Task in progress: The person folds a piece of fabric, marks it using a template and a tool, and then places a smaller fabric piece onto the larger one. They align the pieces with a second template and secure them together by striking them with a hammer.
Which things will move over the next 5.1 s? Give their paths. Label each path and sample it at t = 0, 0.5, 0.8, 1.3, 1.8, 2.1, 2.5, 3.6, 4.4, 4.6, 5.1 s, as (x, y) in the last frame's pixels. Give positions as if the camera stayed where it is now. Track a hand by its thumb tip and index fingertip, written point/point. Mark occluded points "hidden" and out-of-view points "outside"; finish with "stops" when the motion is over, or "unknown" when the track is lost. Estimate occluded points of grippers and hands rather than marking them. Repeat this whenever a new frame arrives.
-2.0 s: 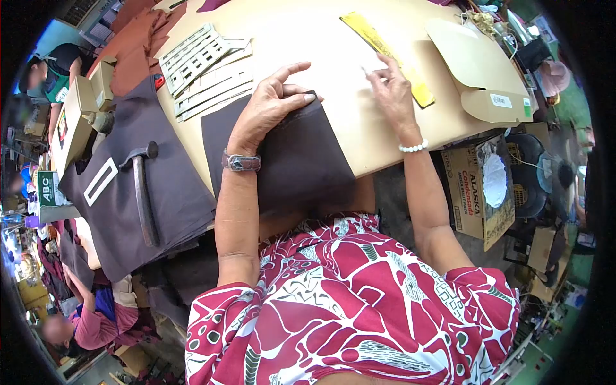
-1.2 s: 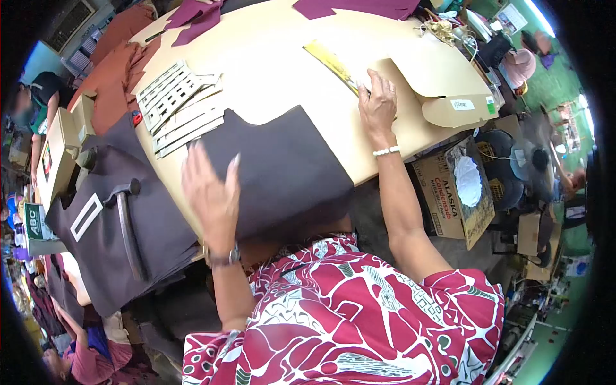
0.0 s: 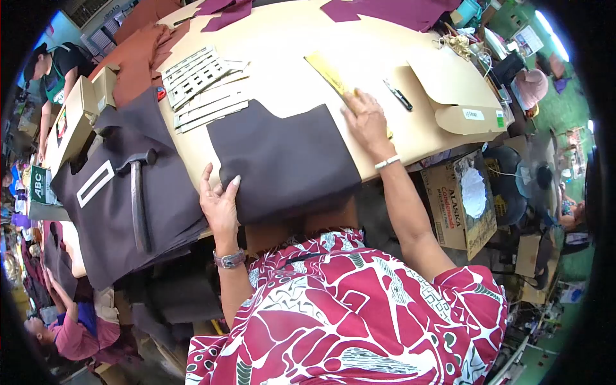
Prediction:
dark brown fabric panel: (284, 164) (292, 177) (297, 170) (299, 174) (296, 184) (286, 159) (280, 166) (295, 167) stops
yellow strip template: (348, 94) (371, 90) (371, 90) (371, 90) (371, 90) (371, 90) (371, 90) (376, 80) (309, 79) (306, 128) (307, 131)
left hand: (238, 179)/(212, 163) (273, 167)/(255, 141) (276, 172)/(244, 141) (285, 166)/(261, 141) (202, 195)/(199, 167) (178, 164)/(164, 131) (226, 152)/(208, 124) (328, 180)/(314, 146) (346, 177)/(330, 146) (325, 177)/(308, 148) (261, 181)/(229, 162)
right hand: (353, 104)/(356, 91) (289, 146)/(298, 128) (299, 148)/(293, 144) (300, 151)/(290, 149) (405, 110)/(403, 97) (396, 75)/(396, 56) (360, 78)/(359, 57) (403, 119)/(412, 120) (404, 57)/(401, 49) (374, 104)/(380, 96) (375, 119)/(378, 104)

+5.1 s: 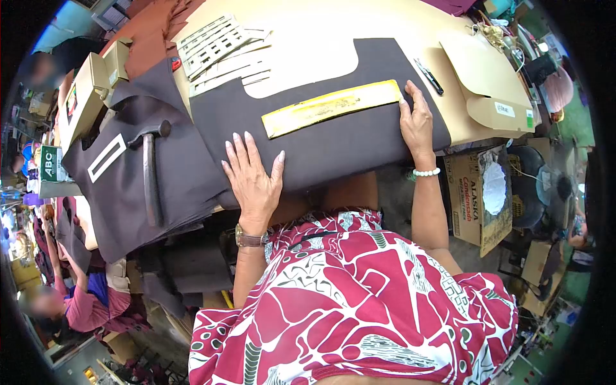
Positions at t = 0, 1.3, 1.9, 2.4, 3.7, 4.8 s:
yellow strip template: (332, 105) (309, 97) (311, 97) (311, 96) (302, 99) (312, 97)
bunch of white slotted strips: (233, 74) (233, 74) (233, 74) (233, 74) (233, 74) (257, 54)
left hand: (280, 156)/(247, 135) (265, 141)/(251, 124) (265, 142)/(252, 125) (265, 142)/(251, 125) (271, 131)/(260, 116) (267, 119)/(260, 114)
right hand: (405, 100)/(409, 84) (382, 102)/(376, 89) (382, 103)/(377, 90) (382, 102)/(377, 90) (346, 66)/(351, 66) (299, 68)/(292, 46)

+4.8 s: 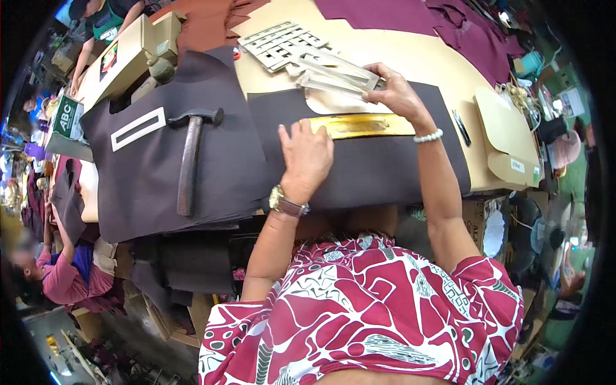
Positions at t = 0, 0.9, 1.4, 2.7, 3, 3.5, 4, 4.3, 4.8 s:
bunch of white slotted strips: (337, 75) (353, 145) (361, 166) (287, 52) stops
white slotted rectangular strip: hidden hidden hidden (399, 144) (384, 158) (370, 157) (369, 147) stops
left hand: (329, 136)/(321, 130) (350, 138)/(356, 127) (368, 165)/(372, 146) (347, 111)/(353, 110) (351, 160)/(341, 139) (332, 158)/(325, 145) (323, 142)/(325, 121) (330, 152)/(325, 122) (331, 153)/(325, 122)
right hand: (365, 98)/(362, 76) (388, 159)/(379, 159) (379, 119)/(379, 101) (448, 145)/(450, 121) (438, 163)/(429, 138) (412, 157)/(415, 142) (409, 144)/(412, 131) stops

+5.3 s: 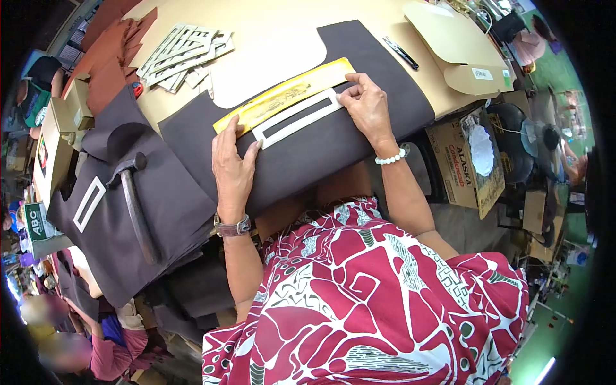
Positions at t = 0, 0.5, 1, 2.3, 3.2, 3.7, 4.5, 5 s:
dark brown fabric panel: (303, 149) (303, 149) (303, 149) (303, 149) (298, 138) (128, 234) (119, 213) (111, 229)
yellow strip template: (283, 94) (284, 97) (284, 97) (258, 54) stops
white slotted rectangular strip: (297, 117) (291, 120) (292, 120) (296, 118) (299, 128) (81, 205) (86, 197) (87, 199)
left hand: (255, 145)/(235, 118) (261, 155)/(263, 138) (257, 158)/(263, 137) (246, 169)/(219, 154) (220, 175)/(205, 156) (56, 254)/(41, 254) (101, 184)/(82, 185) (94, 173)/(79, 175)
right hand: (341, 95)/(346, 80) (322, 105)/(321, 101) (333, 113)/(321, 92) (280, 55)/(274, 49) (393, 73)/(400, 78) (151, 102)/(143, 61) (128, 110)/(132, 94) (134, 158)/(128, 145)

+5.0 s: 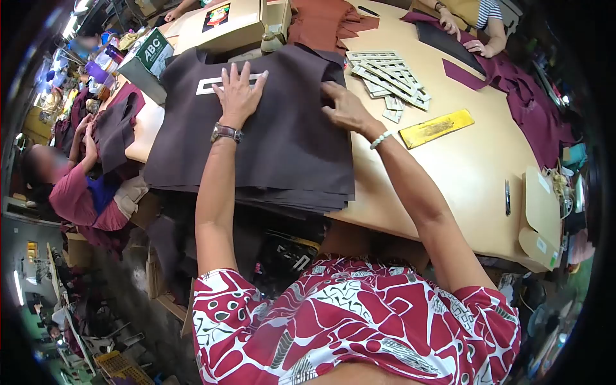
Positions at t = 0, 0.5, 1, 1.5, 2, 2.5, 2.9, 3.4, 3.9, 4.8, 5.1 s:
claw hammer: hidden (348, 111) (308, 123) (298, 78) (289, 103) stops
dark brown fabric panel: hidden hidden hidden hidden hidden (217, 246) (218, 241) (221, 243) (335, 246) (485, 127) (478, 149)
left hand: (265, 79)/(246, 65) (264, 91)/(254, 75) (265, 93)/(259, 76) (263, 94)/(259, 72) (182, 169)/(164, 168) (263, 246)/(245, 240) (246, 243)/(242, 242) (253, 245)/(248, 243) (362, 175)/(360, 168) (450, 55)/(454, 45) (418, 161)/(423, 155)
right hand: (323, 108)/(320, 94) (367, 108)/(357, 91) (331, 90)/(315, 68) (328, 72)/(324, 58) (330, 129)/(333, 103) (399, 194)/(404, 180) (397, 193)/(401, 181) (395, 193)/(398, 180) (388, 193)/(390, 149) (556, 138)/(558, 126) (504, 206)/(503, 195)

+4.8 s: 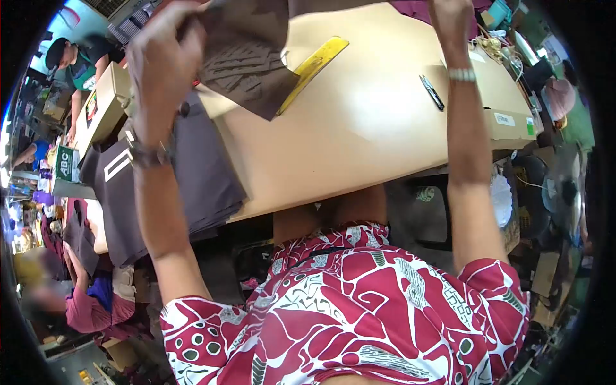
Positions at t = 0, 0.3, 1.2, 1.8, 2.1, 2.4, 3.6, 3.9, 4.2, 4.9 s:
dark brown fabric panel: (260, 48) (324, 67) (300, 119) (318, 128) (297, 126) (299, 133) (314, 122) (314, 124) (314, 124) (306, 120)
left hand: (194, 20)/(195, 7) (271, 125)/(275, 115) (310, 110)/(298, 92) (337, 91)/(322, 82) (272, 97)/(254, 78) (255, 134)/(252, 116) (270, 121)/(264, 104) (269, 126)/(263, 109) (266, 125)/(260, 108) (377, 138)/(363, 111)
right hand: outside (430, 103)/(422, 92) (391, 87)/(402, 64) (403, 79)/(402, 49) (320, 116)/(311, 93) (331, 84)/(346, 77) (334, 74)/(356, 51) (336, 75)/(354, 51) (333, 78)/(356, 50) (327, 80)/(352, 52)

